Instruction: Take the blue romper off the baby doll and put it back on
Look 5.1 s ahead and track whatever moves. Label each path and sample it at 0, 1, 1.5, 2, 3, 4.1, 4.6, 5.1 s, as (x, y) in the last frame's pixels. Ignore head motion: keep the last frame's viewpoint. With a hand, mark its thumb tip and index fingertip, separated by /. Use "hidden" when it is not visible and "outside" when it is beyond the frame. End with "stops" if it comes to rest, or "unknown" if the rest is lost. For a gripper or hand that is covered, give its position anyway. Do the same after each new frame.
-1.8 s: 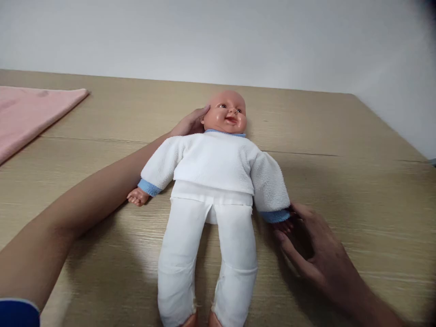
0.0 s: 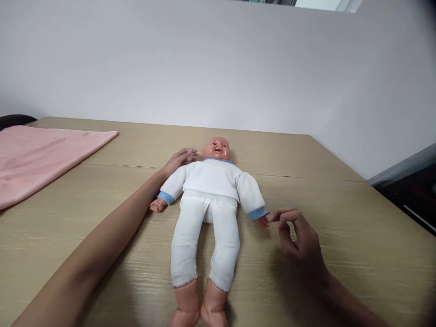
blue fleece elephant romper: hidden outside outside outside (214, 309) (197, 285) (206, 273) (219, 258)
left hand: (195, 150)/(196, 152) outside outside/(219, 304) outside (211, 224)/(216, 213) (198, 220)/(207, 205) (201, 203)/(210, 192) (188, 235)/(184, 223)
right hand: (281, 222)/(280, 227) outside outside/(269, 323) outside (232, 196)/(247, 202) (215, 296)/(209, 253) (210, 312)/(183, 234) (225, 277)/(199, 226)

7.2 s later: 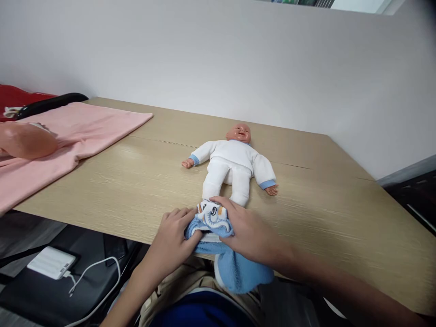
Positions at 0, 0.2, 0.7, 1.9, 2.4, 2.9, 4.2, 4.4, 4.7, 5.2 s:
blue fleece elephant romper: (225, 248) (226, 240) (230, 230) (234, 217) (240, 223) (245, 231) (243, 209) (245, 208) (242, 203) (244, 200)
left hand: (198, 227)/(205, 214) (201, 222)/(208, 222) (203, 214)/(207, 210) (205, 197)/(208, 195) (212, 203)/(215, 193) (242, 213)/(238, 199) (242, 208)/(251, 202) (244, 205)/(246, 201) (250, 186)/(250, 184) (235, 200)/(243, 196)
right hand: (223, 228)/(209, 200) (222, 224)/(214, 195) (228, 220)/(221, 193) (225, 208)/(223, 199) (238, 204)/(240, 200) (254, 211)/(248, 211) (271, 217)/(259, 209) (279, 203)/(259, 191) (266, 228)/(251, 213) (265, 198)/(251, 194)

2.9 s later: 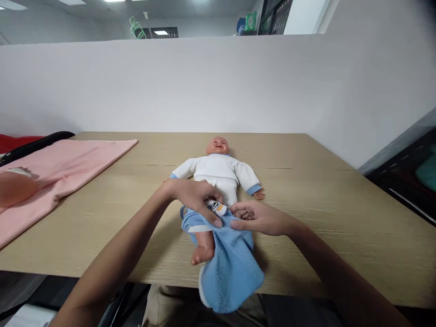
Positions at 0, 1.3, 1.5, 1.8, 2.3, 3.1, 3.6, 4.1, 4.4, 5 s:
blue fleece elephant romper: (225, 248) (221, 224) (223, 223) (222, 218) (223, 214) (230, 215) (229, 232) (228, 244) (236, 243) (236, 243)
left hand: (219, 228)/(217, 214) (216, 225)/(230, 215) (220, 220)/(226, 214) (225, 198)/(231, 195) (211, 216)/(225, 209) (231, 208)/(239, 200) (228, 228)/(232, 220) (223, 242)/(238, 218) (232, 239)/(241, 217) (237, 238)/(241, 212)
right hand: (230, 225)/(229, 225) (246, 229)/(239, 221) (251, 212)/(236, 203) (243, 241)/(233, 226) (241, 209)/(230, 206) (240, 206)/(240, 197) (243, 231)/(245, 218) (245, 248)/(245, 234) (256, 243)/(259, 234) (255, 246)/(259, 238)

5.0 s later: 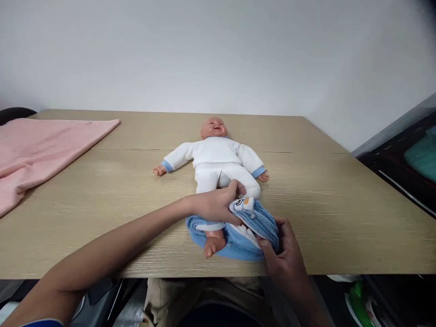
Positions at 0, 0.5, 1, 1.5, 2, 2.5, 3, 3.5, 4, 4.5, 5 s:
baby doll in white top: (217, 164) (219, 164) (219, 164) (217, 162) (213, 160) (214, 159) (215, 162) (218, 161) (219, 161) (222, 157) (223, 162)
blue fleece elephant romper: (240, 230) (240, 216) (236, 205) (232, 203) (219, 192) (217, 190) (217, 185) (221, 179) (221, 181) (226, 176) (226, 180)
left hand: (242, 226)/(245, 198) (236, 220)/(251, 194) (243, 210)/(245, 202) (231, 208)/(219, 191) (199, 180)/(196, 185) (196, 173)/(193, 176) (201, 163)/(200, 167) (198, 151)/(196, 156) (198, 167)/(199, 165) (197, 158)/(202, 158) (197, 155)/(195, 161)
right hand: (260, 232)/(263, 223) (253, 227)/(265, 210) (264, 218)/(267, 206) (246, 174)/(244, 176) (235, 165)/(236, 168) (229, 169)/(230, 164) (231, 157)/(233, 159) (238, 154)/(239, 158) (245, 168)/(245, 172) (248, 159)/(238, 160) (250, 163)/(248, 165)

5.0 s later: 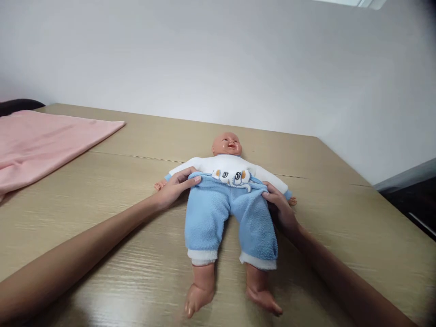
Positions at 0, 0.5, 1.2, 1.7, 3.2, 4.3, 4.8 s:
baby doll in white top: (228, 184) (226, 180) (223, 175) (222, 178) (222, 178) (222, 179) (218, 178)
blue fleece elephant romper: (231, 209) (226, 206) (223, 202) (223, 203) stops
left hand: (201, 177)/(197, 182) (210, 169)/(205, 177) (201, 166)/(206, 169) (198, 167)/(203, 169) (199, 170)/(195, 165) (195, 163)/(196, 167) (190, 160)/(189, 168)
right hand: (261, 192)/(257, 192) (248, 167)/(245, 174) (252, 171)/(242, 170) (253, 172)/(252, 178) (248, 179)/(249, 171) (250, 179)/(250, 173) (223, 150)/(221, 149)

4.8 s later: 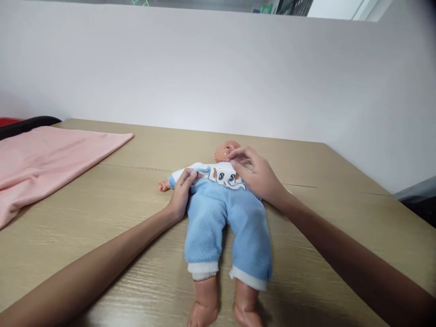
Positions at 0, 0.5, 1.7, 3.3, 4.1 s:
baby doll in white top: (225, 191) (225, 189) (223, 190) (235, 202) (236, 202)
blue fleece elephant romper: (228, 217) (230, 219) (228, 217) (240, 229) (243, 231)
left hand: (197, 172)/(196, 180) (193, 171)/(197, 175) (191, 167)/(193, 172) (214, 170)/(214, 174) unknown
right hand: (230, 162)/(228, 160) (187, 176)/(181, 176) (198, 170)/(199, 167) (213, 168)/(216, 166) (218, 171)/(220, 163)

